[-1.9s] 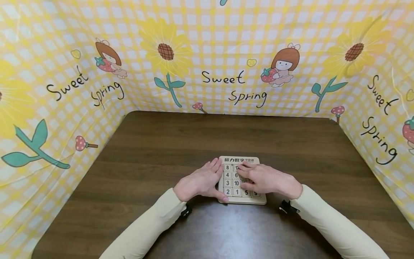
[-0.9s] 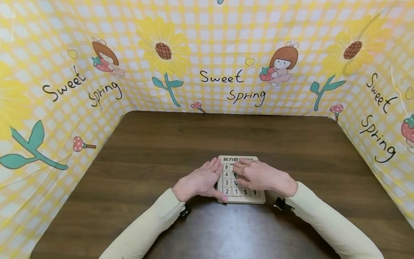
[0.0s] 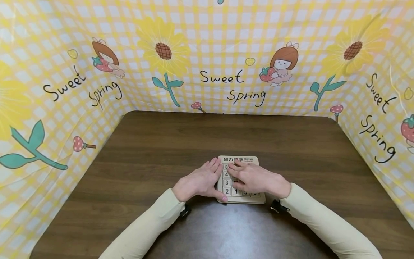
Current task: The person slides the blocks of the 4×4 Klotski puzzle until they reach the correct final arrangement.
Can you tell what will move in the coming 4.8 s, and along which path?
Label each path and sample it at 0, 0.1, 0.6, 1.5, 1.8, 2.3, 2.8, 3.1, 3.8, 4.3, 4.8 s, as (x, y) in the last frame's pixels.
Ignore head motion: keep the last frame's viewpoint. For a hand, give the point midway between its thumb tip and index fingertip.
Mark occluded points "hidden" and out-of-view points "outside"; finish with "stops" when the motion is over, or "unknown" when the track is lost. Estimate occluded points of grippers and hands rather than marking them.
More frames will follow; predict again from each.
wooden number 3 tile: (227, 183) (227, 183) (227, 183) (227, 183) (227, 183) (227, 183) (227, 183) (227, 183) (227, 182) (226, 180) (227, 174)
right hand: (223, 176) (223, 176) (228, 175) (225, 183) (224, 184) (223, 182) (223, 177) (223, 178) (225, 191) (224, 188) (224, 182)

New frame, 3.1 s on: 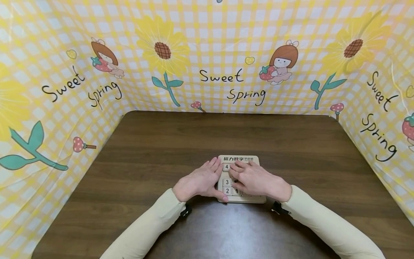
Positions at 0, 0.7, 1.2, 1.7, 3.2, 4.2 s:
wooden number 2 tile: (228, 191) (228, 191) (228, 191) (228, 191) (227, 187) (227, 182)
right hand: (223, 178) (225, 191) (224, 188) (224, 182) (225, 196) (234, 195)

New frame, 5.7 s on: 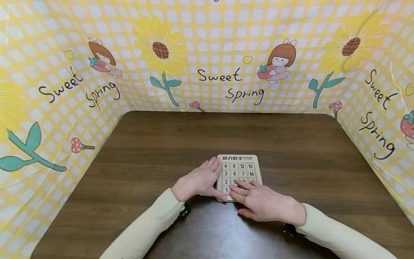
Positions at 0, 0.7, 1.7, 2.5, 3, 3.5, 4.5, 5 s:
wooden number 5 tile: hidden (245, 191) (237, 190) stops
wooden number 9 tile: hidden hidden hidden (254, 191) (254, 191) (248, 191) (244, 191) (244, 191)
right hand: (227, 201) (243, 199) (236, 200) (253, 195) (252, 201) (247, 202) (249, 192) (249, 195)

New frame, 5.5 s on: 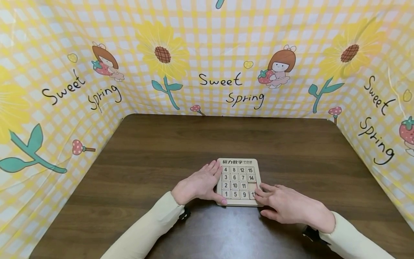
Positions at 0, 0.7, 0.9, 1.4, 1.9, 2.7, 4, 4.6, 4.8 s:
wooden number 14 tile: (251, 178) (251, 178) (251, 178) (251, 180) (252, 186) stops
right hand: (250, 203) (247, 187) (247, 186) (247, 189) (248, 195) (246, 177) (247, 185) (238, 179) (237, 179)

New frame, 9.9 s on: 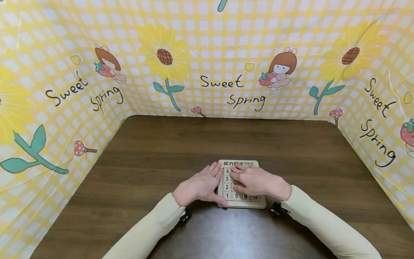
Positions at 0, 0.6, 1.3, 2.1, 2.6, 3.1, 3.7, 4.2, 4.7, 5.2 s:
right hand: (224, 179) (229, 178) (231, 179) (224, 189) (223, 186) (223, 182) (223, 179) (224, 187) (224, 197) (224, 196)

